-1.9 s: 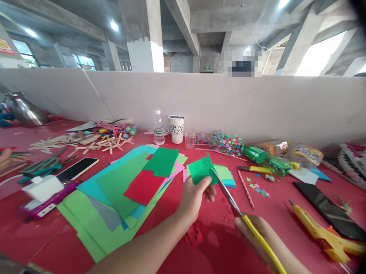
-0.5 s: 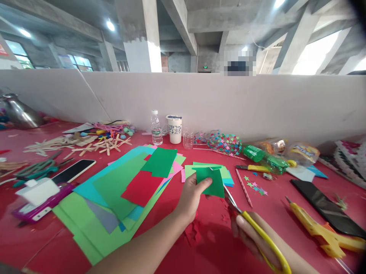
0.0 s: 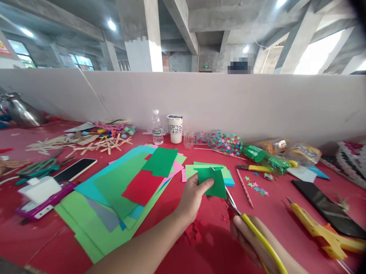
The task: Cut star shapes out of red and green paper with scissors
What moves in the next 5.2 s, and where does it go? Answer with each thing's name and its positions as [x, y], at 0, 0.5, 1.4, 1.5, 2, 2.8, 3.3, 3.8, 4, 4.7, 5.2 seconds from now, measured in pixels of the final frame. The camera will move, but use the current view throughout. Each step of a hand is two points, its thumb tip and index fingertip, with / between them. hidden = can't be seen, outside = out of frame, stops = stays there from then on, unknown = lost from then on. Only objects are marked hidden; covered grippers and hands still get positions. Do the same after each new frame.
left hand: [215, 179]/[213, 182] [214, 179]/[213, 182] [210, 175]/[213, 174] [209, 173]/[211, 171] [210, 174]/[211, 175] [207, 174]/[204, 180] [210, 176]/[209, 178] [208, 176]/[203, 185] [207, 175]/[203, 184] [207, 178]/[205, 180] [207, 178]/[206, 178]
right hand: [234, 212]/[237, 240] [231, 212]/[240, 240] [230, 209]/[239, 232] [231, 211]/[239, 233] [234, 216]/[238, 239] [234, 223]/[236, 241] [234, 219]/[238, 243] [235, 222]/[236, 242] [235, 223]/[236, 241] [231, 221]/[235, 246] [230, 220]/[237, 248]

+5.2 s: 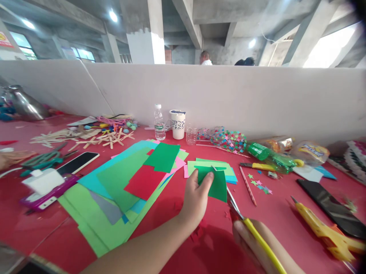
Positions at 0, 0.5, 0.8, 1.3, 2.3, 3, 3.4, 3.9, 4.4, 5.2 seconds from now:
yellow-handled scissors: [245, 221] [247, 214] [247, 213] [244, 215] [245, 216] [243, 217] [243, 217] [245, 215] [249, 214] [246, 216]
small green paper square: [213, 183] [214, 178] [211, 169] [206, 161] [206, 162] [206, 163] [206, 163] [206, 162] [208, 162] [206, 168]
left hand: [210, 174]/[209, 175] [214, 172]/[216, 172] [214, 172]/[211, 171] [209, 168]/[200, 173] [209, 168]/[204, 178] [207, 169]/[203, 175] [207, 169]/[204, 175] [210, 168]/[206, 175] [210, 167]/[211, 171] [214, 170]/[213, 174]
right hand: [234, 217]/[240, 245] [233, 211]/[242, 236] [232, 211]/[246, 234] [230, 214]/[241, 235] [238, 218]/[240, 238] [229, 216]/[242, 240] [230, 216]/[243, 241] [236, 213]/[242, 237] [240, 212]/[244, 236] [238, 215]/[238, 237]

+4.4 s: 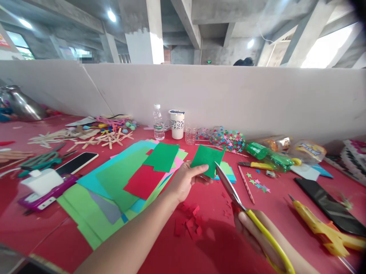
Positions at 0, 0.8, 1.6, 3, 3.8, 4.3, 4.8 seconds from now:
small green paper square: [206, 161] [205, 167] [206, 169] [205, 158] [208, 161] [209, 159] [212, 161]
left hand: [209, 166]/[210, 170] [212, 169]/[211, 173] [214, 171]/[212, 174] [209, 167]/[208, 172] [208, 169]/[206, 175] [211, 170]/[207, 175] [207, 168]/[204, 175]
right hand: [238, 210]/[242, 233] [236, 213]/[236, 234] [233, 211]/[236, 236] [230, 208]/[238, 232] [235, 212]/[239, 234] [235, 208]/[243, 234] [231, 211]/[241, 236]

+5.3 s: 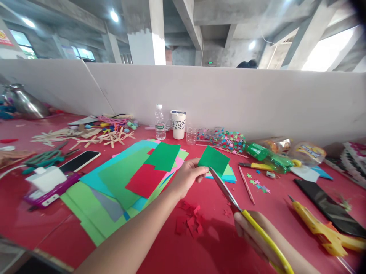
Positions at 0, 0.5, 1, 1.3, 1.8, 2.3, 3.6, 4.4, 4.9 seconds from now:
left hand: [208, 169]/[204, 175] [207, 169]/[204, 174] [207, 169]/[204, 174] [207, 169]/[204, 175] [207, 165]/[204, 172] [211, 168]/[209, 173] [210, 168]/[209, 175] [213, 169]/[213, 171] [208, 166]/[208, 173]

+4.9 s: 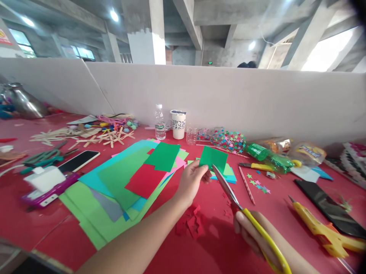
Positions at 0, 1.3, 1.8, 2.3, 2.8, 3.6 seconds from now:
small green paper square: [213, 160] [218, 163] [220, 165] [218, 171] stops

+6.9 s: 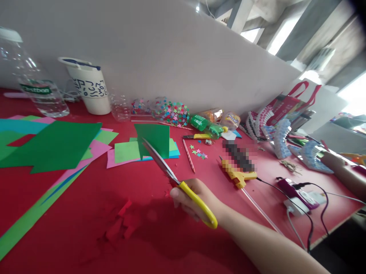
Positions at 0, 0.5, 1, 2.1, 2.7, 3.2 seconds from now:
yellow-handled scissors: [181, 184] [181, 183] [184, 178] [178, 196] [177, 199] [175, 201]
small green paper square: [154, 142] [155, 139] [162, 134] [144, 155] [143, 157] [141, 158]
right hand: [168, 192]/[180, 207] [170, 190]/[180, 205] [177, 179]/[180, 202] [167, 201]/[175, 220] [165, 204]/[177, 221] [161, 204]/[176, 222]

